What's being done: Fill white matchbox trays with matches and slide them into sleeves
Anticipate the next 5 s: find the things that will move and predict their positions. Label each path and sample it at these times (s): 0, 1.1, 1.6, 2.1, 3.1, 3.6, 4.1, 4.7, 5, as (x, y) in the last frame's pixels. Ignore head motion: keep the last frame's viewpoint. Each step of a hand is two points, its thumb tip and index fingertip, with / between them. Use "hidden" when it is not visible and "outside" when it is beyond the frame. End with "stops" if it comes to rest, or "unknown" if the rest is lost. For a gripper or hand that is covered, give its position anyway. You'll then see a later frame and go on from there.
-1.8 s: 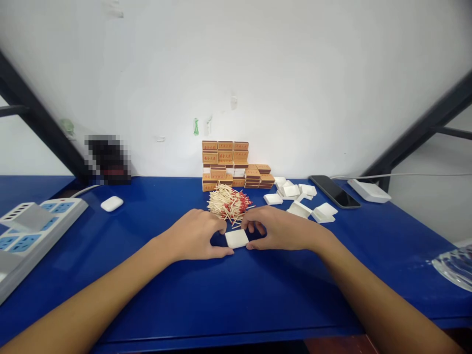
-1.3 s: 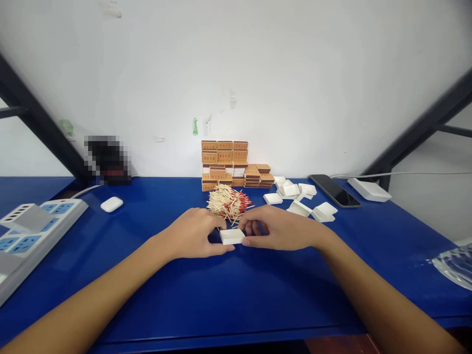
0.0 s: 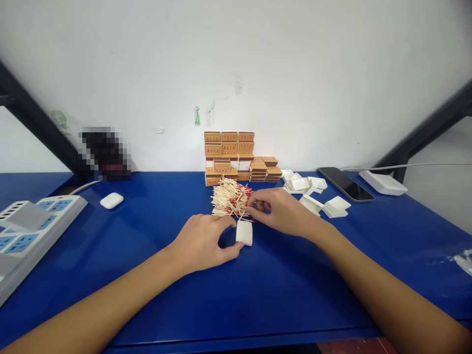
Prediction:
white matchbox tray: (244, 233) (244, 241) (243, 242) (243, 241) (239, 238) (239, 237) (244, 243) stops
small bunch of red-tipped matches: hidden hidden hidden (232, 186) (236, 234) (240, 239) (244, 248) (245, 246) hidden
small bunch of red-tipped matches: hidden hidden hidden hidden hidden hidden hidden (247, 221) (240, 240)
left hand: (240, 242)/(234, 229) (241, 252)/(236, 236) (241, 253)/(235, 239) (241, 254)/(233, 239) (238, 248)/(229, 237) (235, 246)/(228, 236) (238, 256)/(232, 242) (237, 254)/(233, 241) (237, 252)/(231, 240)
right hand: (249, 209)/(253, 214) (234, 199)/(238, 190) (233, 195)/(234, 189) (238, 190)/(235, 191) (235, 237)/(239, 239) (243, 240)/(244, 241) (251, 217)/(250, 219) (250, 222)/(255, 224) (246, 245)/(249, 243)

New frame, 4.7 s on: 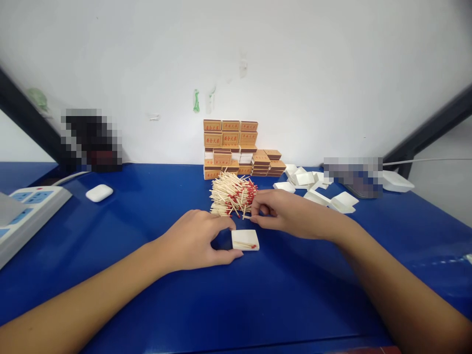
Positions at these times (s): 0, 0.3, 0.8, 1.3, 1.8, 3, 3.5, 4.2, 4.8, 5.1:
white matchbox tray: (246, 240) (243, 239) (242, 239) (245, 240) (245, 239) (246, 244) (255, 259) (274, 305) (257, 270) (244, 253)
small bunch of red-tipped matches: (249, 217) (242, 238) (242, 240) hidden hidden hidden hidden hidden hidden hidden
small bunch of red-tipped matches: hidden hidden hidden (243, 207) (243, 209) (246, 243) hidden hidden hidden hidden
small bunch of red-tipped matches: hidden hidden hidden hidden hidden hidden hidden (217, 232) (236, 225) (235, 227)
left hand: (238, 253)/(233, 239) (238, 251)/(232, 238) (238, 251)/(230, 239) (238, 252)/(232, 239) (238, 251)/(232, 237) (240, 256)/(234, 243) (247, 273)/(237, 257) (260, 324)/(245, 296) (246, 286)/(237, 267) (237, 265)/(230, 251)
right hand: (253, 218)/(258, 221) (248, 243)/(251, 241) (247, 244)/(253, 246) (257, 211)/(248, 212) (250, 211)/(251, 216) (255, 241)/(258, 243) (247, 219)/(250, 223) (215, 239)/(213, 229) (244, 226)/(246, 223) (245, 227)/(247, 229)

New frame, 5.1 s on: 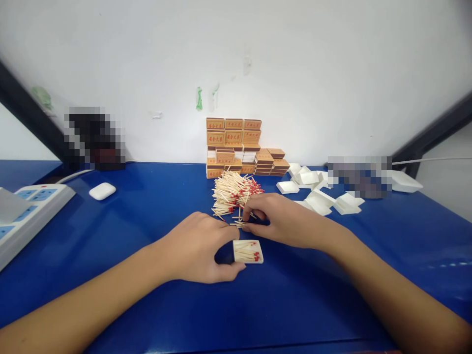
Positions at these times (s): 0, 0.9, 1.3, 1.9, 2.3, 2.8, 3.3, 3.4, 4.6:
white matchbox tray: (248, 252) (245, 241) (244, 242) (245, 231) (242, 227) (242, 229) (241, 233) (242, 235) (249, 240)
small bunch of red-tipped matches: (239, 225) (245, 238) (244, 241) hidden hidden hidden hidden hidden hidden
left hand: (241, 264)/(234, 249) (241, 252)/(231, 239) (240, 252)/(231, 238) (237, 241)/(233, 226) (235, 237)/(230, 223) (235, 239)/(230, 228) (236, 243)/(232, 230) (237, 244)/(232, 232) (239, 251)/(235, 236)
right hand: (249, 226)/(251, 228) (255, 242)/(259, 241) (255, 242)/(260, 246) (248, 232)/(251, 234) (254, 226)/(255, 230) (248, 234)/(247, 238) (251, 242)/(256, 246) (253, 244)/(257, 246) (257, 246)/(260, 246)

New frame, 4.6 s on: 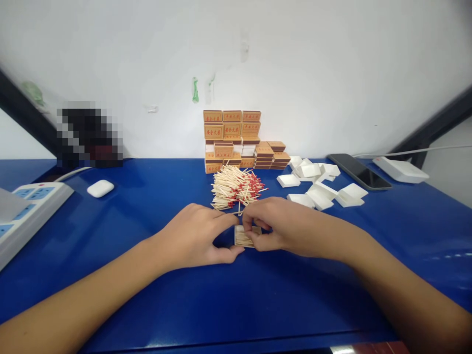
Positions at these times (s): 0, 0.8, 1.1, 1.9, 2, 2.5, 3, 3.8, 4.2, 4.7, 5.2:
red-tipped wooden match: hidden hidden hidden hidden hidden hidden (251, 215) (249, 214) (256, 215) (256, 218) (252, 227)
right hand: (256, 242)/(259, 241) (254, 234)/(258, 236) (258, 221)/(260, 225) (255, 227)/(263, 230) (254, 230)/(262, 233) (253, 209)/(261, 213) (253, 206)/(261, 210) (252, 210)/(261, 216) (261, 213)/(263, 217) (254, 214)/(262, 219) (244, 223)/(255, 228)

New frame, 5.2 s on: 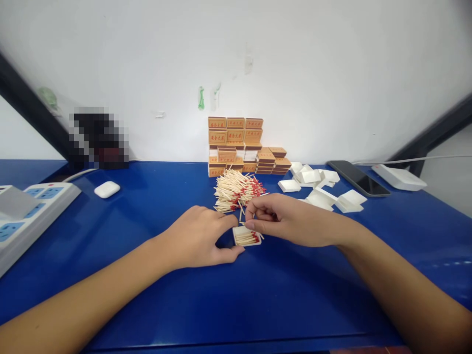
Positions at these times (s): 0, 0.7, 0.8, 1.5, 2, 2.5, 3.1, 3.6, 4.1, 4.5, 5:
white matchbox tray: (247, 236) (246, 236) (247, 235) (246, 236) (245, 236) (245, 236) (246, 236) (247, 236) (243, 214) (244, 219) (246, 227)
red-tipped wooden match: (254, 230) (252, 237) (253, 236) (248, 235) (246, 236) (247, 235) hidden hidden hidden hidden hidden
left hand: (239, 247)/(233, 233) (239, 246)/(232, 233) (239, 247)/(233, 233) (240, 247)/(231, 234) (240, 247)/(231, 234) (239, 246)/(231, 234) (240, 246)/(231, 235) (239, 245)/(234, 233) (235, 222)/(232, 207) (236, 227)/(234, 213) (240, 234)/(241, 219)
right hand: (247, 226)/(257, 230) (254, 231)/(265, 233) (259, 229)/(265, 231) (255, 232)/(260, 236) (251, 235)/(257, 237) (259, 242)/(270, 246) (258, 238)/(261, 241) (256, 226)/(266, 232) (260, 206)/(258, 208) (261, 216)/(257, 218) (258, 223)/(252, 225)

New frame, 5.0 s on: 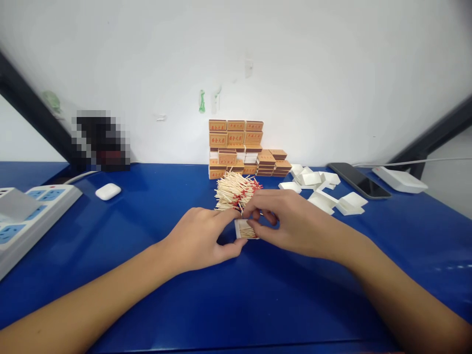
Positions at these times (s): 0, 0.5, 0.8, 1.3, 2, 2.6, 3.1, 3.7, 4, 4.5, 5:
white matchbox tray: (247, 229) (249, 231) (247, 230) (247, 230) (253, 251) (250, 236) (249, 236) (255, 250) (251, 241) (254, 232) (249, 229)
left hand: (241, 236)/(243, 221) (242, 241)/(241, 225) (242, 239)/(241, 225) (241, 239)/(240, 225) (245, 263)/(238, 247) (242, 248)/(237, 235) (242, 247)/(237, 234) (245, 261)/(238, 245) (242, 251)/(237, 237) (244, 245)/(240, 230) (241, 240)/(238, 229)
right hand: (259, 225)/(253, 227) (254, 228)/(261, 232) (253, 233)/(259, 237) (255, 232)/(260, 235) (255, 219)/(262, 225) (262, 210)/(268, 216) (262, 220)/(266, 224) (246, 219)/(245, 223) (250, 213)/(258, 220) (263, 193)/(265, 200) (263, 204)/(266, 206)

